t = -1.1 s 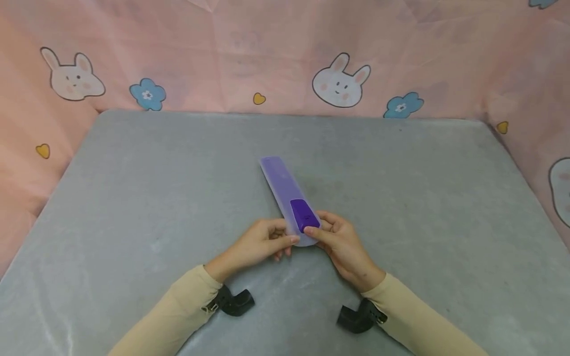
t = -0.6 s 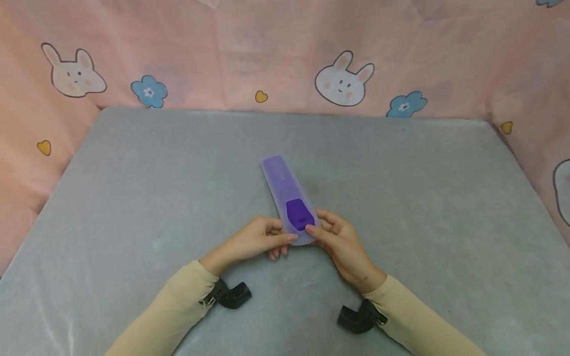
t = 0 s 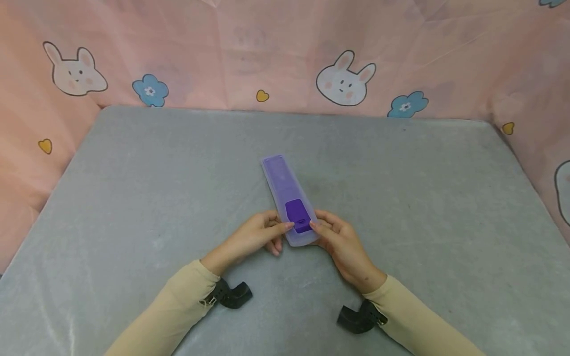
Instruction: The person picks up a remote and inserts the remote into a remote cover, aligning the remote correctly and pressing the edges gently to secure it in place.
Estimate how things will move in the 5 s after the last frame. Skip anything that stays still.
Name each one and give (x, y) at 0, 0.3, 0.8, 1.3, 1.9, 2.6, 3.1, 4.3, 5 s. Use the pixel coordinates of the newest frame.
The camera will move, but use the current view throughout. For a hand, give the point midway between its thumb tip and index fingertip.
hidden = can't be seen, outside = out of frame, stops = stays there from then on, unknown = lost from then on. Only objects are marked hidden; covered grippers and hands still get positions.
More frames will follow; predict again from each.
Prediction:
purple and white remote in translucent cover: (289, 199) (290, 197) (301, 188) (309, 193) (309, 194) (301, 197) (298, 198) (290, 204) (289, 206)
left hand: (297, 229) (298, 228) (301, 226) (304, 231) (305, 231) (299, 218) stops
right hand: (316, 218) (313, 221) (316, 221) (320, 218) (321, 219) (321, 217) (317, 221) (308, 231) (310, 232)

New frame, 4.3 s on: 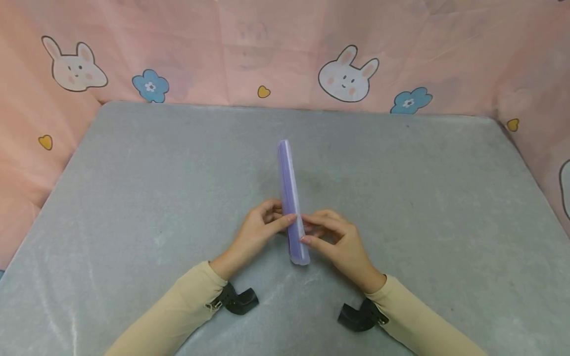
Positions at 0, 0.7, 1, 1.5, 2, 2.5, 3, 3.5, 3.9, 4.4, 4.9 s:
right hand: (310, 229) (312, 230) (311, 233) (314, 228) (314, 228) (315, 226) (316, 224) (318, 221) (319, 220) (317, 220) (314, 222)

